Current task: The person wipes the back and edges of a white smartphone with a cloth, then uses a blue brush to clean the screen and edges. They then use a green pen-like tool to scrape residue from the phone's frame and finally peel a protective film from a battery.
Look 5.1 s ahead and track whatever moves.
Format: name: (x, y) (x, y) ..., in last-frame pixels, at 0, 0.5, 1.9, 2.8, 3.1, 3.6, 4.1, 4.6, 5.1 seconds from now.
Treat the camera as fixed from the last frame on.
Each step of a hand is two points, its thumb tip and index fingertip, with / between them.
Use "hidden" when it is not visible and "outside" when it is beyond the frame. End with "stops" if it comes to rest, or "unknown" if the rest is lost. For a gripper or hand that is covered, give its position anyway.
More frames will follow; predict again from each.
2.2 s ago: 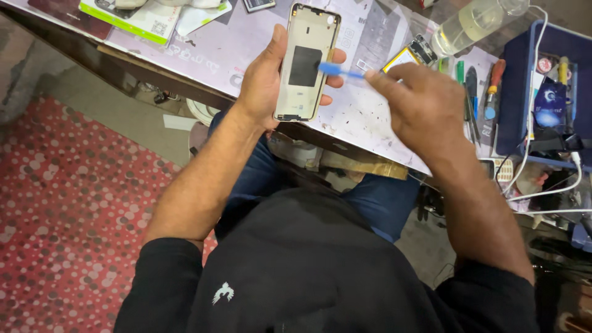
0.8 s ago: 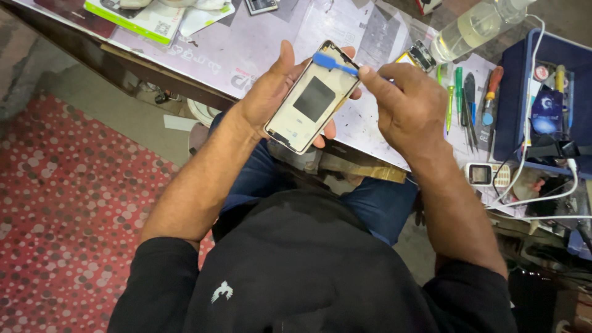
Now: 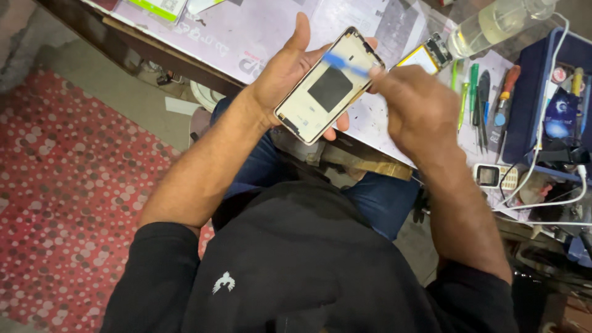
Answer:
gold phone back cover: (329, 87) (324, 55) (331, 70) (320, 51) (314, 61) (315, 69) (296, 44) (283, 35) (281, 29)
blue toothbrush: (366, 73) (327, 110) (378, 63) (326, 97) (380, 74) (351, 66) (389, 106) (373, 100) (373, 99)
left hand: (290, 11)/(370, 44) (302, 21)/(353, 29) (297, 34)/(358, 49) (315, 35)/(320, 5) (292, 27)/(341, 16) (290, 26)/(343, 46) (253, 17)/(305, 9) (234, 20)/outside (236, 19)/outside
right hand: (393, 75)/(381, 69) (346, 122)/(341, 107) (387, 79)/(391, 58) (318, 115)/(329, 80) (374, 97)/(377, 66) (380, 84)/(372, 63) (401, 112)/(385, 100) (379, 103)/(366, 96) (379, 105)/(366, 97)

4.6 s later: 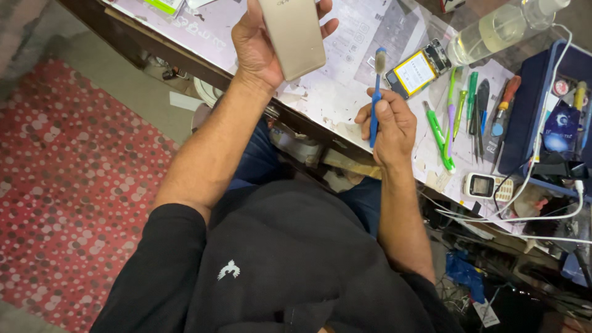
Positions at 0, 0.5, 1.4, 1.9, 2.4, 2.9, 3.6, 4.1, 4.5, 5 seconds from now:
gold phone back cover: (293, 26) (291, 20) (315, 34) (311, 43) (308, 50) (453, 107) (468, 124) (470, 132) (449, 92) (418, 80)
blue toothbrush: (376, 97) (376, 95) (360, 94) (341, 93) (451, 123) (456, 135) stops
opened phone with yellow-edged battery: (417, 70) (417, 70) (417, 70) (417, 70) (417, 70) (417, 70) (409, 91) (404, 76) (383, 70) (345, 60)
left hand: (246, 7)/outside (249, 6)/outside (292, 37)/outside unknown
right hand: (383, 101)/(370, 94) (382, 103)/(370, 95) (370, 102)/(358, 95) (351, 109)/(351, 95) (453, 130)/(468, 123) (439, 117)/(440, 100) (464, 139)/(466, 111) (462, 145)/(465, 116) (444, 105)/(462, 86) (435, 96)/(431, 74)

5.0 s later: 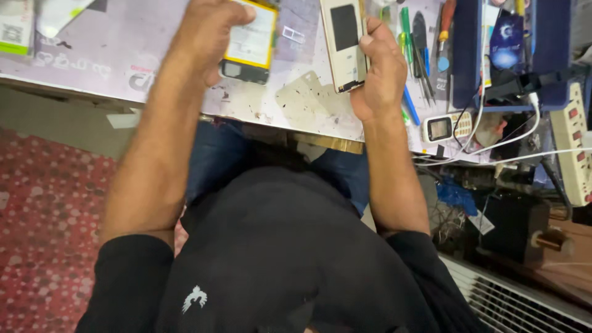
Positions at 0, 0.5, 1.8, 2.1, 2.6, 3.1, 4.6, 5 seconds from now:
gold phone back cover: (345, 31) (354, 31) (291, 65) (296, 78) (281, 64) (280, 67) (285, 67) (286, 67)
opened phone with yellow-edged battery: (250, 39) (220, 55) (209, 70) stops
green utility knife: (403, 113) (403, 113) (399, 73) (434, 61) (354, 128) (313, 124) stops
left hand: (253, 12)/(264, 4) (218, 39)/(207, 20) (264, 28)/(320, 52) (271, 43)/(323, 62) (251, 45)/(302, 50) (260, 46)/(298, 55) (262, 43)/(303, 57) (265, 43)/(305, 56)
right hand: (368, 45)/(357, 21) (365, 52)/(376, 32) (390, 69)/(396, 61) (438, 41)/(445, 26) (330, 115)/(331, 101) (288, 123)/(289, 111) (280, 116)/(282, 108) (280, 117)/(284, 111)

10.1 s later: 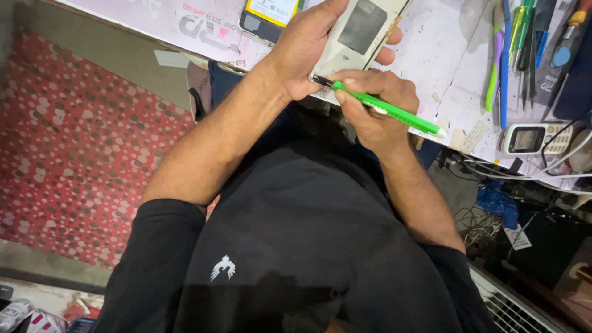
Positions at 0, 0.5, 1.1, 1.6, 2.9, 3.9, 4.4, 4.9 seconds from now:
gold phone back cover: (363, 27) (362, 26) (362, 26) (362, 27) (353, 82) (354, 68) (379, 74) (377, 62)
green utility knife: (385, 106) (385, 103) (385, 103) (387, 104) (459, 89) (418, 109) (408, 102) (416, 104)
left hand: outside/(388, 12) outside/(389, 15) outside/(388, 13) outside/(389, 13) (352, 54)/(398, 29) (317, 6)/outside (327, 13)/(372, 29) (328, 11)/(372, 30)
right hand: (340, 88)/(351, 84) (342, 87)/(352, 84) (341, 86)/(351, 82) (344, 87)/(354, 83) (409, 63)/(430, 55) (372, 82)/(391, 73) (369, 71)/(390, 66) (374, 72)/(391, 66)

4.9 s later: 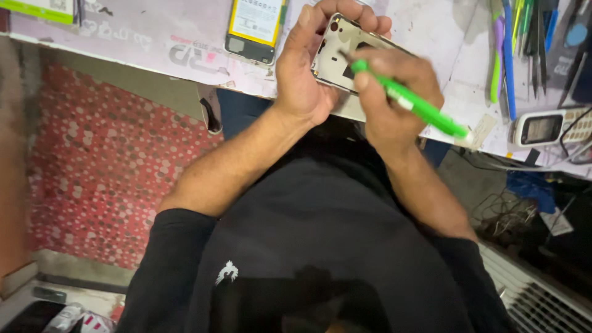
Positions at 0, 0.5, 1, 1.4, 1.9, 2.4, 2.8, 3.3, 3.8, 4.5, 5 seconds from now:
gold phone back cover: (363, 57) (358, 53) (360, 50) (361, 50) (360, 49) (362, 48) stops
green utility knife: (407, 98) (401, 101) (391, 104) (392, 103) (389, 100) (388, 100) (388, 100) (391, 97) stops
left hand: (304, 12)/(353, 25) outside/(351, 23) outside/(351, 26) outside/(353, 24) outside/(352, 22) outside/(353, 20) stops
right hand: (360, 69)/(376, 61) (347, 82)/(358, 71) (338, 83)/(355, 76) (340, 81)/(356, 72) (337, 80)/(355, 74) (338, 79)/(356, 74) (338, 79)/(355, 71) (340, 77)/(356, 70) stops

